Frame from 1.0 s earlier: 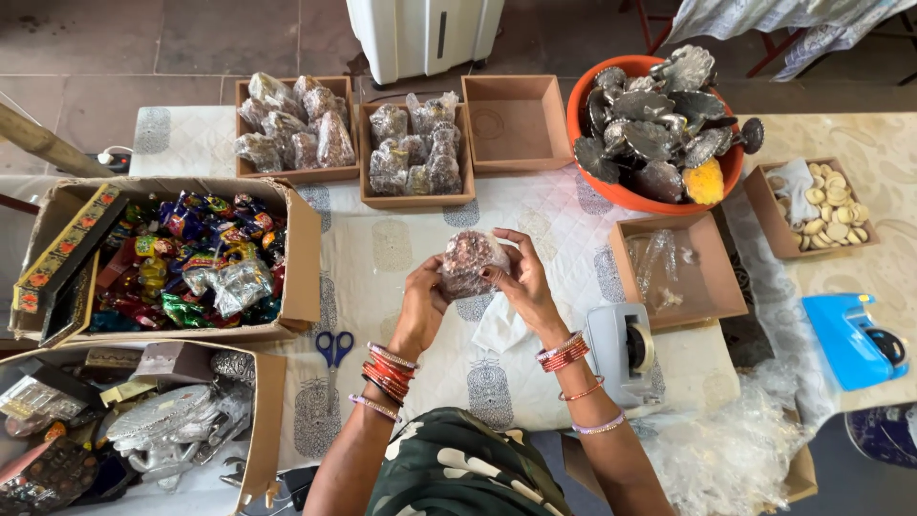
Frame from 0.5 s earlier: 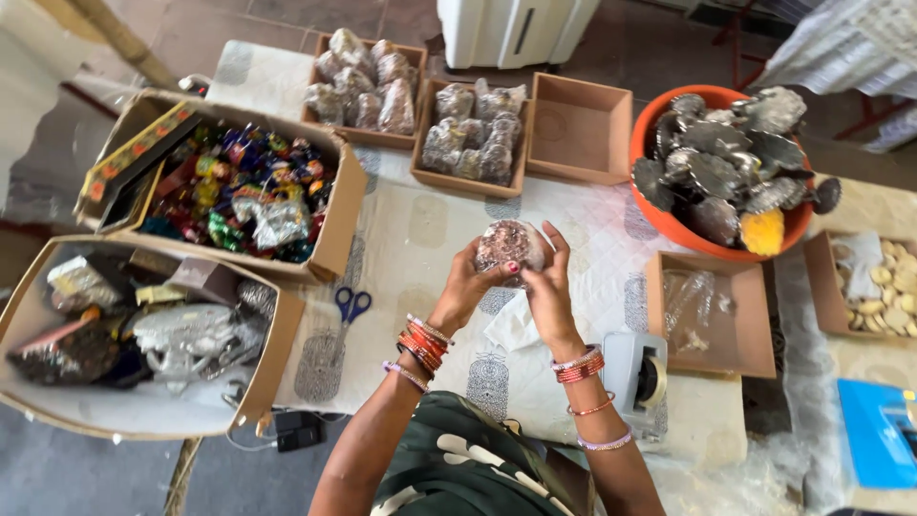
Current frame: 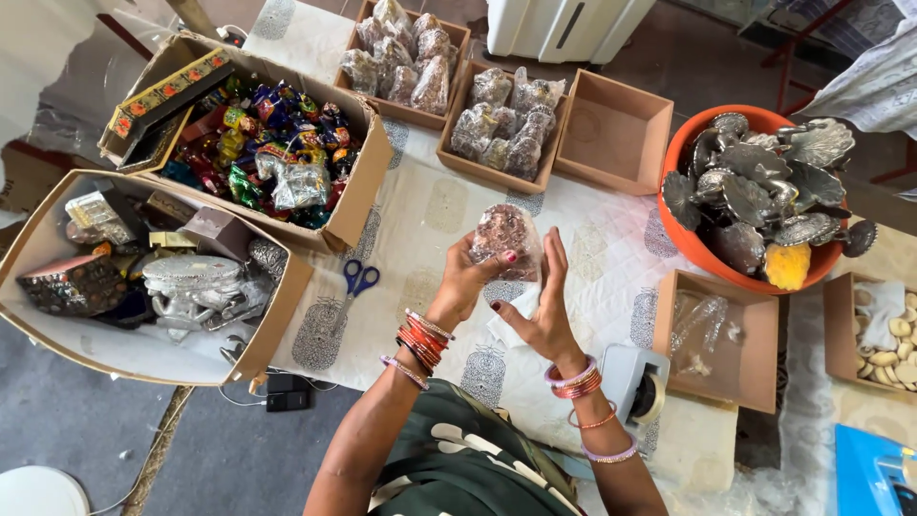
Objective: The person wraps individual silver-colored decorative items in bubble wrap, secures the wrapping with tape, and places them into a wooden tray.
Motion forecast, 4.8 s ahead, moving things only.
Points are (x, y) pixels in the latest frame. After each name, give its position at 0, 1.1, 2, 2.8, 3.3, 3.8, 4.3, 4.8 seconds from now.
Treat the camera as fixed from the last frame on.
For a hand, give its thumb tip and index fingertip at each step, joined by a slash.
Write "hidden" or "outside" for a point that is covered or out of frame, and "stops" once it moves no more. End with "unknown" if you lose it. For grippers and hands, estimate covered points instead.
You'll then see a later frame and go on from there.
bubble-wrapped decorative item: (506, 241) (506, 238) (510, 239) (592, 185) (625, 151) (614, 157) (617, 157) (620, 153)
left hand: (510, 255)/(502, 231) (505, 247)/(504, 239) (513, 252)/(505, 230) (587, 196)/(592, 173) (608, 160)/(609, 140) (600, 159)/(602, 149) (598, 158)/(609, 142) (595, 153)/(604, 142)
right hand: (496, 307)/(554, 238) (525, 288)/(519, 280) (542, 271)/(542, 260) (609, 204)/(613, 194) (634, 163)/(637, 161) (619, 169)/(627, 163) (619, 164)/(631, 162) (639, 171)/(641, 139)

